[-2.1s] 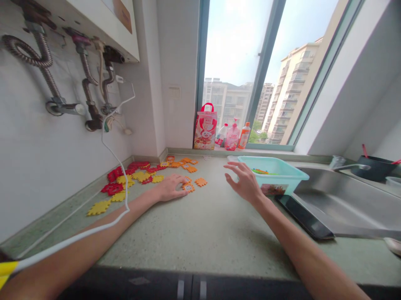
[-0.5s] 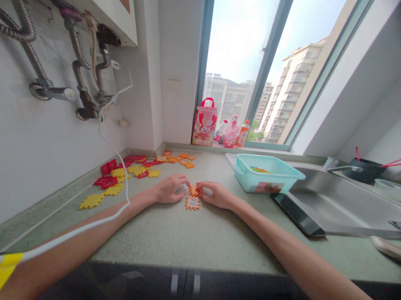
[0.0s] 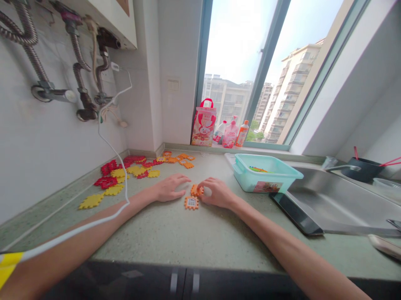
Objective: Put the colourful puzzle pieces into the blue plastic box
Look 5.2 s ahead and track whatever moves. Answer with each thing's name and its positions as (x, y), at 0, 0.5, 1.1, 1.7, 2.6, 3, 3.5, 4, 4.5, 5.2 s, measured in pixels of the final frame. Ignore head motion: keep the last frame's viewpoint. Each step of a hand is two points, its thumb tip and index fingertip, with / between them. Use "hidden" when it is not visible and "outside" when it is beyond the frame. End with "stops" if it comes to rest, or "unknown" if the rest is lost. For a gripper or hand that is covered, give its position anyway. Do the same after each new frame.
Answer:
orange puzzle piece with picture: (191, 203) (191, 203) (191, 203) (191, 203) (191, 203) (191, 203) (191, 203) (190, 214) (200, 205) (207, 199)
orange puzzle piece: (199, 191) (266, 157) hidden hidden hidden hidden hidden hidden hidden hidden
orange puzzle piece: (195, 191) (265, 157) hidden hidden hidden hidden hidden hidden hidden hidden
orange puzzle piece with picture: hidden hidden hidden hidden hidden hidden (187, 170) (187, 170) (187, 170) (174, 173)
orange puzzle piece: hidden hidden hidden (194, 187) (194, 187) (194, 187) (194, 187) (199, 201) (196, 186) (196, 186)
left hand: (186, 193)/(193, 183) (187, 181)/(184, 171) (186, 151)/(176, 151) (191, 160)/(183, 158) (185, 154)/(177, 154) (196, 156)/(190, 154) (210, 170)/(208, 162) (201, 174)/(199, 169) (193, 175)/(195, 174) (183, 183)/(184, 175)
right hand: (201, 195)/(198, 191) (263, 160)/(268, 156) (262, 158)/(264, 156) (237, 161)/(235, 160) (209, 184)/(207, 178) (207, 186)/(207, 175) (208, 183)/(209, 172) (195, 212)/(189, 195) (202, 201)/(196, 198) (204, 214)/(199, 205)

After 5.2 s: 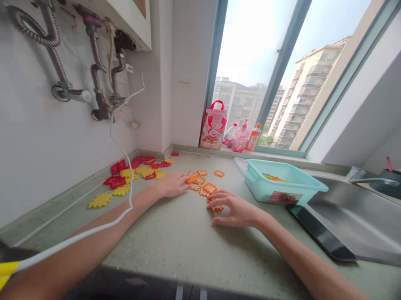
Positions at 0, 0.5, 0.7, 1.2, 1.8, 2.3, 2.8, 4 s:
orange puzzle piece with picture: (217, 207) (220, 206) (219, 203) (218, 204) (218, 197) (216, 193) (209, 203) (216, 197)
orange puzzle piece with picture: (186, 178) (177, 179) (181, 178) (188, 182) (190, 183) (206, 203) (209, 208) (223, 203)
left hand: (191, 187)/(192, 179) (181, 185)/(184, 176) (185, 182)/(187, 173) (191, 187)/(192, 184) (190, 188)/(191, 176) (197, 207)/(207, 178) (201, 215)/(212, 180) (199, 185)/(205, 178)
right hand: (213, 224)/(208, 212) (217, 213)/(211, 204) (221, 207)/(218, 201) (223, 210)/(221, 204) (222, 203)/(218, 196) (219, 199)/(217, 192) (210, 212)/(207, 204) (216, 202)/(213, 196)

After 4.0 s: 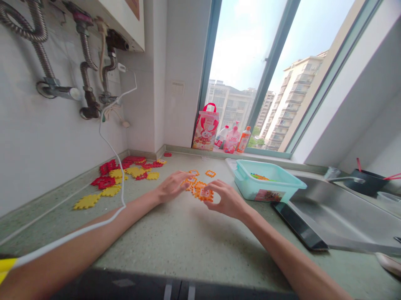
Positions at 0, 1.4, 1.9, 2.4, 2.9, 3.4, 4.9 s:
solid orange puzzle piece: (184, 183) (184, 183) (202, 188) (207, 194) (206, 194) (206, 195) (200, 197)
orange puzzle piece: (197, 192) (197, 192) (197, 192) (198, 196) (194, 198) (194, 198) (199, 201)
left hand: (190, 184)/(196, 178) (192, 195)/(196, 187) (192, 202)/(196, 188) (192, 201)/(195, 195) (187, 199)/(188, 197) (182, 194)/(186, 188) (187, 201)/(190, 192)
right hand: (206, 201)/(203, 195) (225, 178)/(226, 165) (203, 197)/(203, 185) (204, 201)/(201, 193) (213, 197)/(207, 187) (213, 199)/(206, 192) (203, 204)/(197, 196)

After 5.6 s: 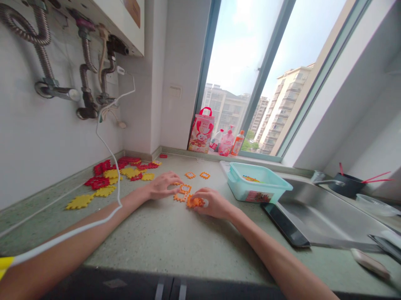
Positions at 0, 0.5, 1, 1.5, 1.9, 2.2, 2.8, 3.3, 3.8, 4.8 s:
solid orange puzzle piece: (195, 201) (243, 165) (248, 171) hidden hidden hidden hidden hidden hidden hidden
orange puzzle piece: (194, 203) (243, 168) (248, 172) hidden hidden hidden hidden hidden hidden hidden
orange puzzle frame: (184, 189) (184, 189) (184, 189) (190, 197) (188, 198) (188, 202) (193, 193) (184, 214) (184, 214) (187, 211)
orange puzzle piece with picture: (180, 197) (180, 197) (180, 197) (182, 204) (181, 203) (179, 201) (181, 202) (178, 200) (185, 196) (188, 207)
orange puzzle piece: hidden hidden hidden (182, 191) (179, 189) (180, 188) (177, 186) (183, 188) (181, 185) (205, 191)
left hand: (180, 191)/(184, 186) (180, 189)/(182, 185) (180, 188)/(182, 188) (182, 199)/(189, 192) (182, 197)/(186, 189) (182, 195)/(185, 190) (183, 198)/(183, 191) (183, 185)/(187, 189) (181, 189)/(183, 186) (184, 217)/(185, 204)
right hand: (196, 209)/(190, 204) (240, 169)/(242, 162) (246, 173)/(249, 170) (206, 191)/(198, 178) (195, 204)/(190, 200) (192, 208)/(192, 206) (194, 199)/(192, 193) (189, 206)/(184, 200) (192, 202)/(188, 203) (201, 199)/(201, 192)

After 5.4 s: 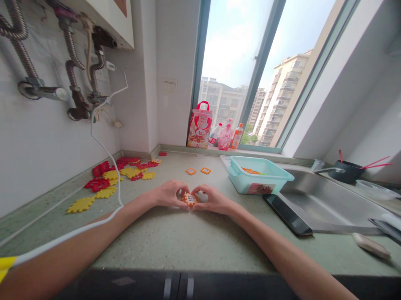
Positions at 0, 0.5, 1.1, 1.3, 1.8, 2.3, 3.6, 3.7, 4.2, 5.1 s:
orange puzzle frame: (189, 202) (189, 200) (185, 196) (185, 195) (184, 193) (186, 195) (186, 194) (186, 194) (186, 194) (181, 186)
orange puzzle piece with picture: (189, 198) (189, 198) (185, 193) (185, 192) (184, 192) (186, 193) (186, 193) (186, 193) (186, 193) (181, 186)
orange puzzle piece: (193, 200) (189, 199) (185, 195) (185, 194) (184, 193) (186, 194) (186, 194) (186, 194) (186, 194) (181, 186)
orange puzzle frame: (206, 171) (206, 171) (201, 174) (201, 178) (188, 192) (186, 191) (185, 192) (185, 192) (185, 192) (181, 184)
orange puzzle frame: (191, 171) (191, 171) (191, 171) (191, 171) (191, 171) (191, 171) (190, 181) (188, 182) (185, 191) (181, 183)
left hand: (189, 209)/(188, 197) (188, 206)/(190, 195) (185, 201)/(185, 193) (185, 200)/(186, 192) (184, 200)/(185, 192) (186, 201)/(184, 193) (186, 202)/(185, 194) (186, 202)/(185, 194) (186, 201)/(184, 193) (183, 193)/(180, 186)
right hand: (192, 209)/(192, 196) (195, 196)/(193, 186) (202, 176)/(200, 175) (201, 180)/(200, 175) (189, 198)/(186, 195) (194, 184)/(191, 177) (193, 187)/(189, 181) (191, 190)/(187, 184) (203, 182)/(206, 174) (192, 185)/(196, 175)

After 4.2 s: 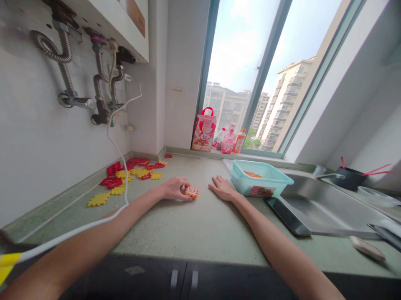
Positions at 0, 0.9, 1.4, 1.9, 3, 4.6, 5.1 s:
orange puzzle frame: (191, 193) (187, 186) (185, 181) (191, 191) (198, 184) hidden hidden
orange puzzle piece with picture: (191, 193) (187, 186) (185, 181) (191, 190) (198, 183) hidden hidden
orange puzzle piece: (191, 193) (187, 186) (185, 181) (191, 191) (198, 183) hidden hidden
orange puzzle frame: (191, 192) (187, 184) (185, 179) (191, 189) (199, 182) hidden hidden
orange puzzle frame: (191, 191) (187, 183) (185, 179) (191, 189) (198, 182) hidden hidden
left hand: (192, 200)/(189, 193) (189, 192)/(186, 186) (189, 188)/(184, 183) (190, 197)/(190, 191) (191, 184)/(198, 178) unknown
right hand: (207, 183)/(210, 176) (197, 185)/(201, 177) (192, 195)/(198, 180) (193, 196)/(188, 188) (203, 187)/(196, 179) (207, 187)/(200, 185) (206, 189)/(200, 187)

